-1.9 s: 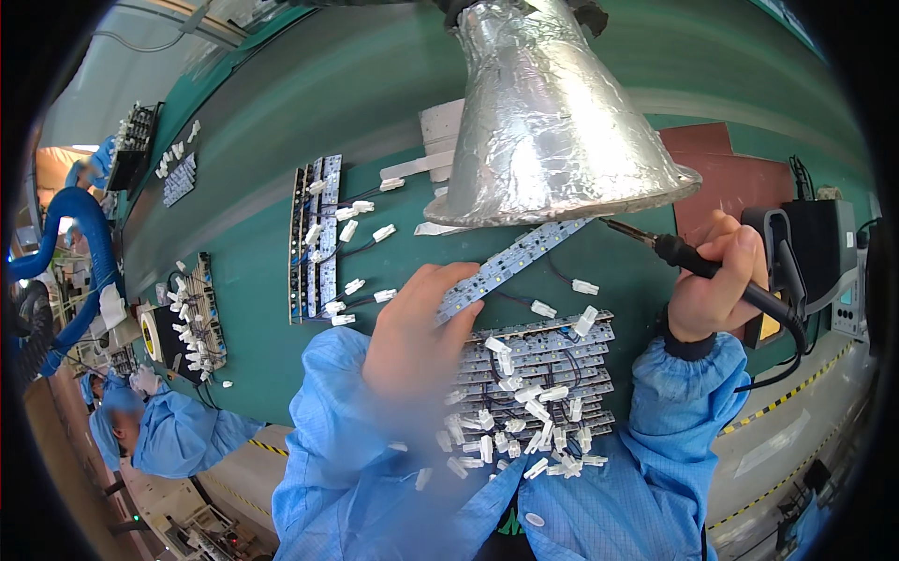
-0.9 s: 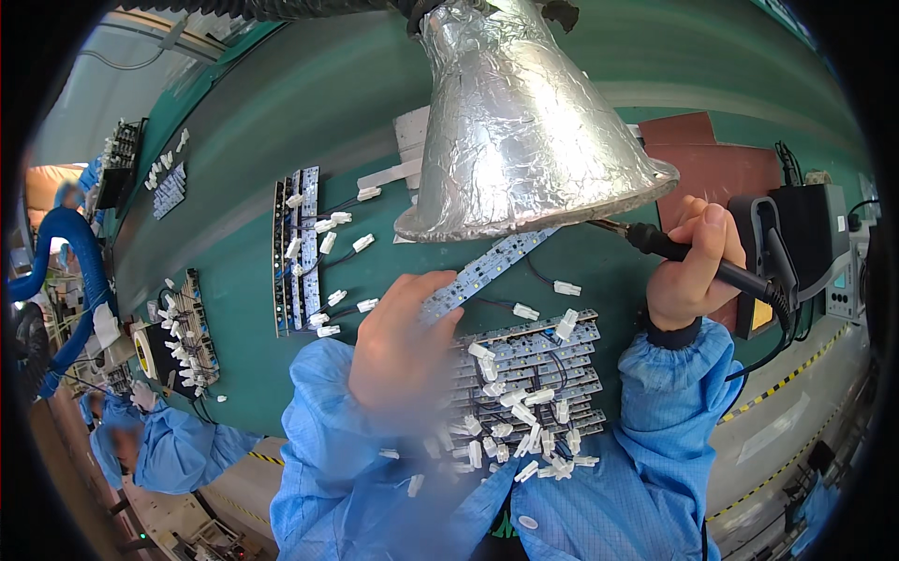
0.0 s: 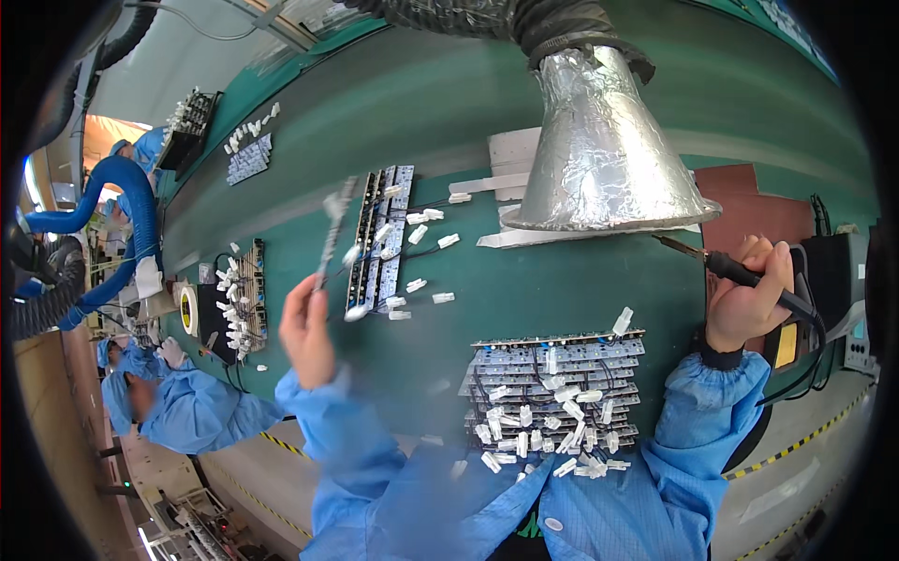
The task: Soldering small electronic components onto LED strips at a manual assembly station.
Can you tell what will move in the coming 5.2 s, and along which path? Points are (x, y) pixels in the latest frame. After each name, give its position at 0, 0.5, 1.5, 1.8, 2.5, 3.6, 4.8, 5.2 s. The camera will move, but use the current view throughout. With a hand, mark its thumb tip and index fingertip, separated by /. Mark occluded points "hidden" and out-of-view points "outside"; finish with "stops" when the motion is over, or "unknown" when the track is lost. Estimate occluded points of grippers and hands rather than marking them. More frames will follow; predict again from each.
soldering iron: (737, 272) (740, 282) (733, 276) (738, 277) (617, 366) (634, 354) (671, 326) (697, 310)
LED strip with white connectors: (333, 236) (363, 226) hidden hidden hidden hidden hidden hidden
batch of LED strips: (381, 238) (390, 230) (419, 72) stops
LED strip with white connectors: (558, 338) (558, 338) (562, 337) (560, 324) (562, 276) stops
left hand: (320, 296)/(313, 277) (396, 328)/(383, 270) (510, 356)/(510, 324) (504, 343)/(505, 325) (528, 309)/(536, 276) stops
right hand: (780, 247)/(758, 277) (770, 248)/(748, 280) (768, 242)/(747, 276) (778, 249)/(754, 280) (634, 351)/(628, 350) (661, 338)/(647, 345) (691, 295)/(675, 310) unknown

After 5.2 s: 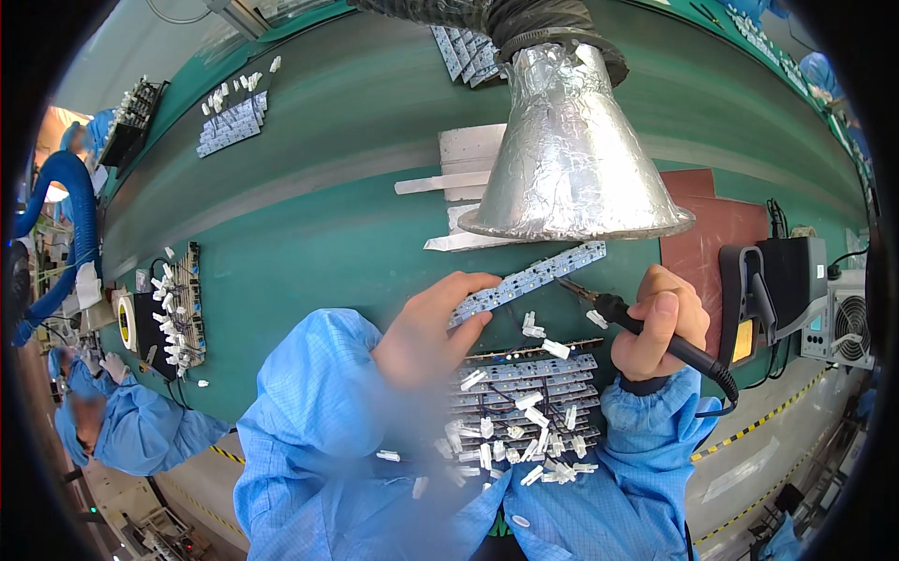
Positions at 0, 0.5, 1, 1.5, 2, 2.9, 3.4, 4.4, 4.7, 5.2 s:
soldering iron: (668, 310) (691, 292) (688, 289) (686, 291) (721, 284) (711, 279) (722, 299) (589, 368) (587, 367) (639, 327)
LED strip with white connectors: (528, 279) (532, 276) (535, 275) (534, 275) (539, 325) (397, 225) stops
LED strip with white connectors: (530, 351) (530, 351) (530, 351) (530, 351) (530, 351) (522, 352) (499, 271) (514, 279) stops
left hand: (483, 317)/(493, 284) (484, 317)/(490, 284) (484, 314)/(491, 282) (482, 316)/(489, 284) (447, 378)/(449, 345) (467, 370)/(472, 339) (468, 321)/(464, 287) (471, 328)/(483, 283) (471, 329)/(481, 284) (461, 330)/(469, 288)

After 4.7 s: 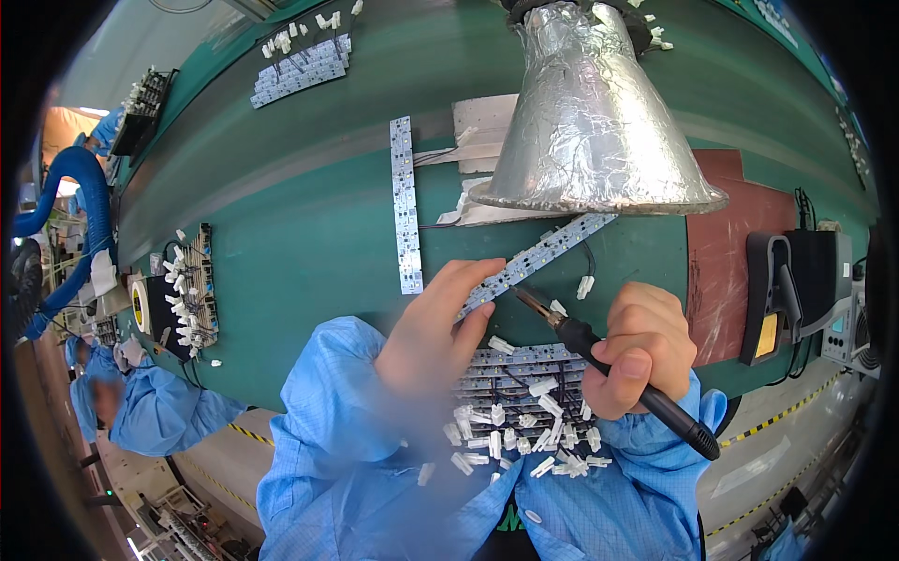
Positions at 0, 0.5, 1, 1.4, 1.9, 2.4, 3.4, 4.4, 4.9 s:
soldering iron: (607, 360) (666, 318) (656, 313) (655, 311) (671, 307) (690, 289) (683, 287) (718, 278) (716, 280)
LED strip with white connectors: (535, 258) (528, 258) (524, 259) (525, 259) (524, 258) (510, 266) (509, 265) (377, 214) (377, 214)
left hand: (487, 311)/(498, 263) (477, 311)/(485, 267) (473, 312)/(483, 269) (474, 311)/(484, 269) (472, 311)/(480, 267) (459, 306)/(461, 270) (459, 308)/(461, 271) (369, 278)/(356, 239) (478, 383)/(486, 344)
right hand: (627, 351)/(616, 351) (708, 296)/(673, 305) (692, 290)/(661, 298) (693, 285)/(661, 296) (719, 282)/(683, 297) (728, 252)/(696, 277) (714, 246)/(687, 277) (762, 244)/(730, 276) (760, 245)/(725, 272)

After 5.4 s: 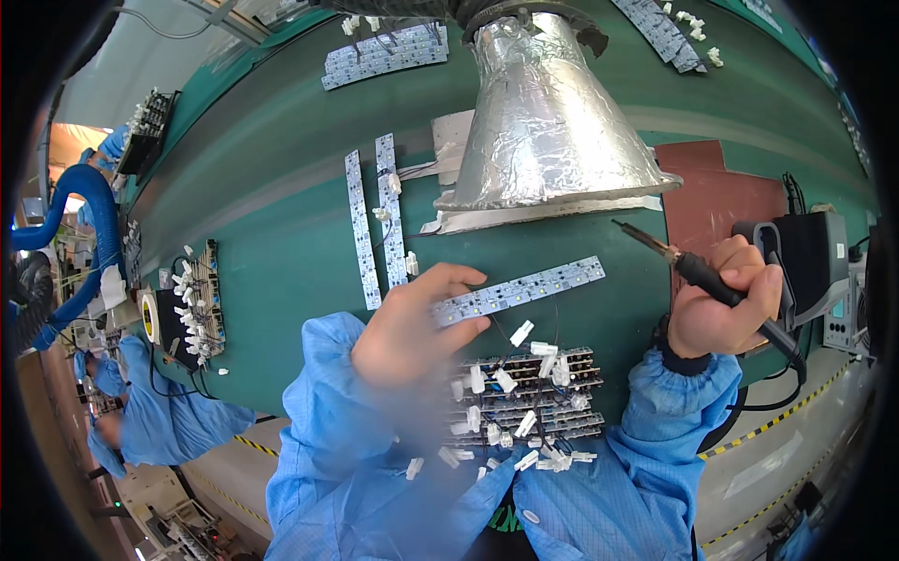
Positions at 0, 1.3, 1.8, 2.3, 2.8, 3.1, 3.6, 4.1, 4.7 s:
soldering iron: (712, 283) (724, 279) (725, 279) (616, 348) (567, 353) (564, 352) (562, 351) (634, 306) (627, 304)
LED strip with white connectors: (520, 290) (452, 393) (488, 284) (502, 269) stops
left hand: (477, 325)/(472, 293) (363, 362)/(408, 352) (418, 328)/(436, 290) (469, 317)/(474, 271) stops
right hand: (774, 269)/(732, 288) (781, 262)/(744, 282) (784, 263)/(745, 282) (680, 363)/(644, 345) (597, 349)/(584, 347) (590, 348)/(583, 346) (585, 343)/(581, 346) (676, 278)/(644, 294) (665, 271)/(636, 289)

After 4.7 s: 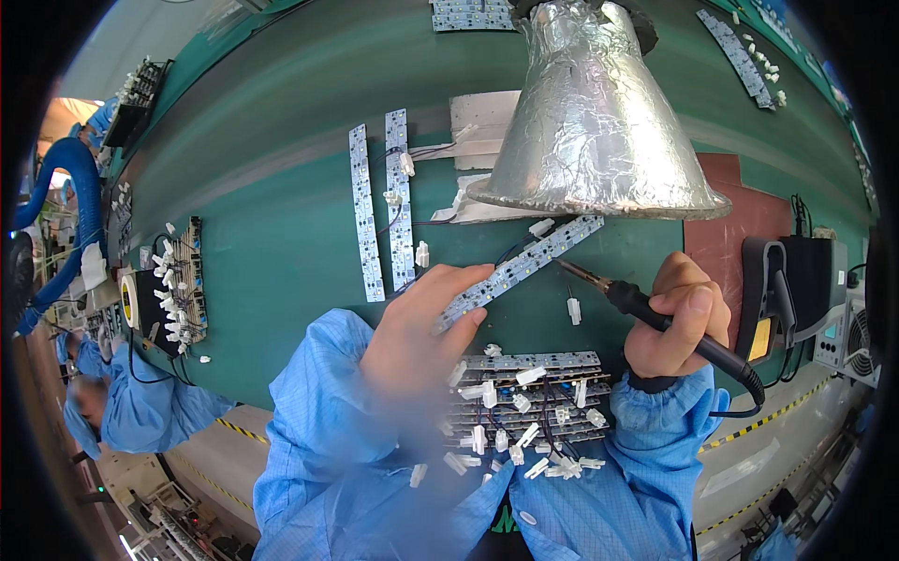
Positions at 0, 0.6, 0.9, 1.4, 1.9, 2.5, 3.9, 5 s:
soldering iron: (655, 318) (651, 315) (697, 286) (690, 273) (689, 271) (714, 268) (708, 272) (707, 274)
LED strip with white connectors: (520, 268) (522, 266) (524, 263) (529, 260) (530, 259) (528, 268) (340, 221) (367, 202)
left hand: (478, 313)/(484, 269) (478, 313)/(483, 270) (475, 310)/(480, 267) (470, 310)/(477, 270) (471, 310)/(476, 271) (470, 313)/(470, 267) (319, 236)/(316, 206) (362, 215)/(356, 207)
right hand: (698, 290)/(662, 303) (695, 288)/(659, 299) (746, 265)/(710, 285) (733, 244)/(696, 264) (731, 239)/(695, 262) (758, 239)/(728, 265) (756, 240)/(722, 267) (754, 241)/(720, 269)

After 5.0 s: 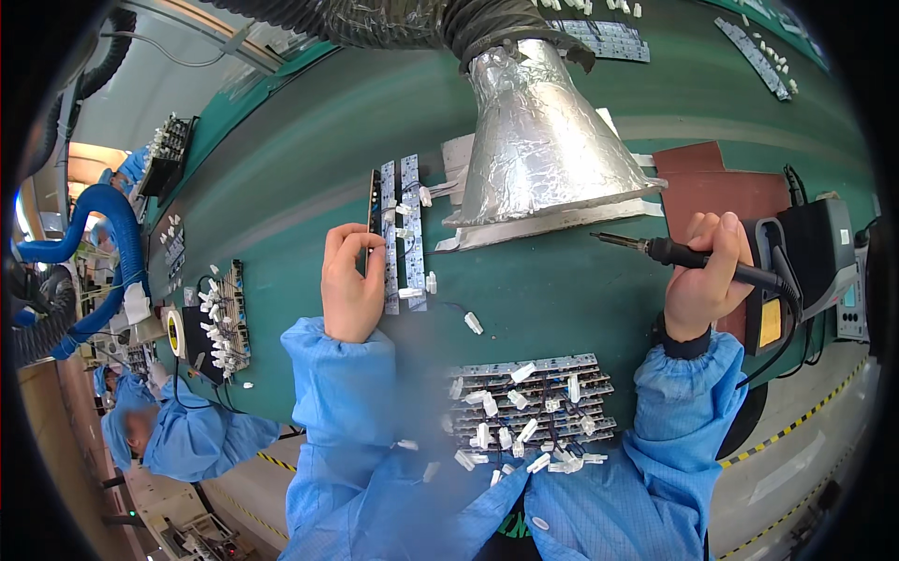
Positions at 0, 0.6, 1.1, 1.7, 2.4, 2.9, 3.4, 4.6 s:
soldering iron: (690, 257) (692, 254) (690, 259) (786, 364) (725, 376) (726, 374) (712, 372) (710, 422)
batch of LED strips: (601, 39) (601, 39) (601, 39) (601, 39) (619, 50) (643, 51) (842, 155) (308, 339)
left hand: (384, 248)/(378, 241) (390, 222)/(380, 212) (385, 233)/(396, 225) (610, 52)/(569, 16) (599, 61)/(570, 29) (629, 69)/(607, 43) (787, 150)/(750, 93) (325, 363)/(289, 355)
right hand: (730, 214)/(703, 250) (730, 211)/(705, 247) (720, 216)/(697, 251) (775, 410)/(777, 370) (703, 400)/(714, 382) (707, 395)/(717, 380) (697, 387)/(703, 373) (730, 382)/(715, 372)

